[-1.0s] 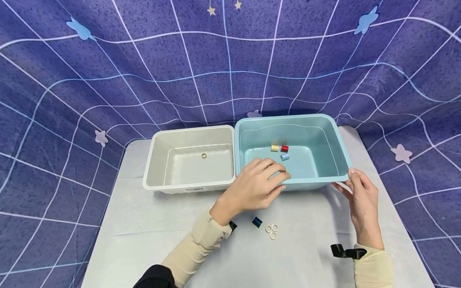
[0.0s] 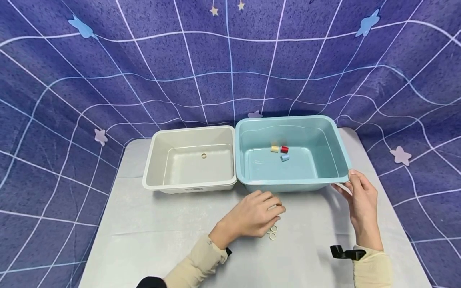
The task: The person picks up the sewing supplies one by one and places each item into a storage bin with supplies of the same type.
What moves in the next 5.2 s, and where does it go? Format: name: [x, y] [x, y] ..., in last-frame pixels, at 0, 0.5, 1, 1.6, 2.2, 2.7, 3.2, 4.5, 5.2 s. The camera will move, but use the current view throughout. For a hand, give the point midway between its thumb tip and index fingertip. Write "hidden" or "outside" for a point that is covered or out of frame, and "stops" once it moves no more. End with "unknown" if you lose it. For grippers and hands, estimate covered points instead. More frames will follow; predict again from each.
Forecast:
dark blue thread spool: hidden hidden hidden hidden [259, 224] [258, 222] [253, 220] [261, 163] hidden
left hand: [276, 213] [268, 218] [261, 224] [258, 225] [255, 222] [256, 223] [248, 223] [254, 170] [262, 147]

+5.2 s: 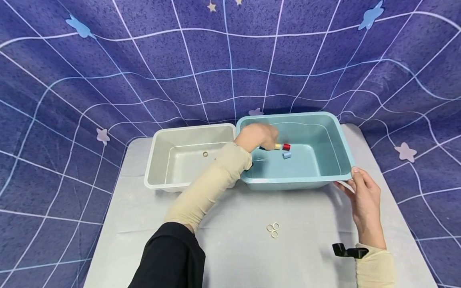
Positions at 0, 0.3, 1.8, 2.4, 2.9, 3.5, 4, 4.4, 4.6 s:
left hand: [262, 145] [265, 146] [271, 145] [271, 148] [272, 147] [274, 147] [280, 146] [285, 142] [288, 143]

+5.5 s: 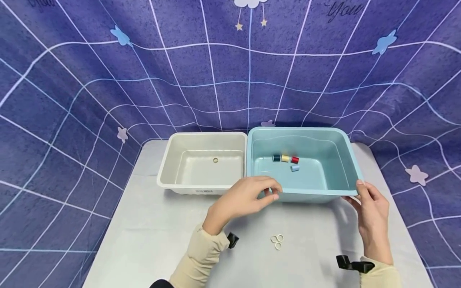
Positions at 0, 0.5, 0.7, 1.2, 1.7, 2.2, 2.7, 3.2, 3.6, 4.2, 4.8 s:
left hand: [275, 196] [266, 216] [266, 224] [271, 234] [272, 240] [274, 244] [275, 247] [275, 247] [274, 244] [272, 243] [269, 239]

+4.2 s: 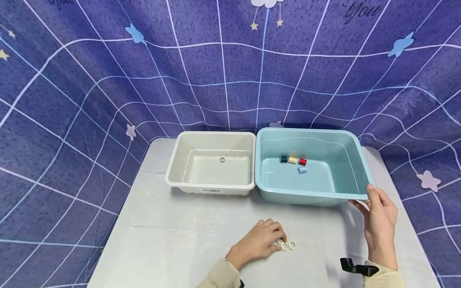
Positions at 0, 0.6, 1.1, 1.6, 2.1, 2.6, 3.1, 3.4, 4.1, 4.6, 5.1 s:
gold ring thimble: [279, 242] [278, 239] [269, 229] [263, 215] [253, 186] [245, 155] [240, 141] [235, 138] [225, 147] [219, 156] hidden
left hand: [279, 245] [276, 241] [266, 231] [260, 217] [250, 188] [242, 158] [237, 143] [233, 141] [222, 149] [216, 158] [214, 163]

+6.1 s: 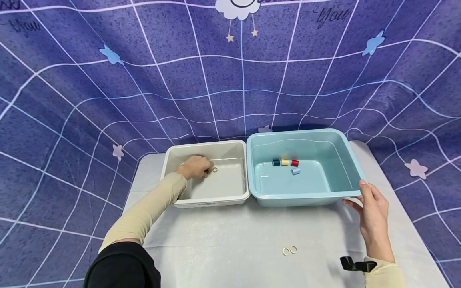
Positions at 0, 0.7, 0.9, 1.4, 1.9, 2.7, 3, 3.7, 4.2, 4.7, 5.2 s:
left hand: [202, 174] [203, 173] [204, 169] [205, 161] [207, 153] [212, 154] [217, 159] [233, 188] [250, 208] [267, 230] [275, 245]

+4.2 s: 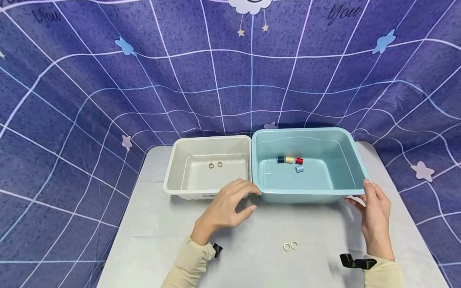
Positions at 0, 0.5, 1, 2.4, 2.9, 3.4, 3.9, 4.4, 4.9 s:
gold ring thimble: [287, 246] [287, 246] [287, 246] [286, 246] [284, 245] [273, 231] [261, 224] [245, 209] [231, 172]
left hand: [254, 201] [270, 224] [277, 239] [284, 250] [283, 249] [272, 235] [259, 229] [242, 214] [229, 176]

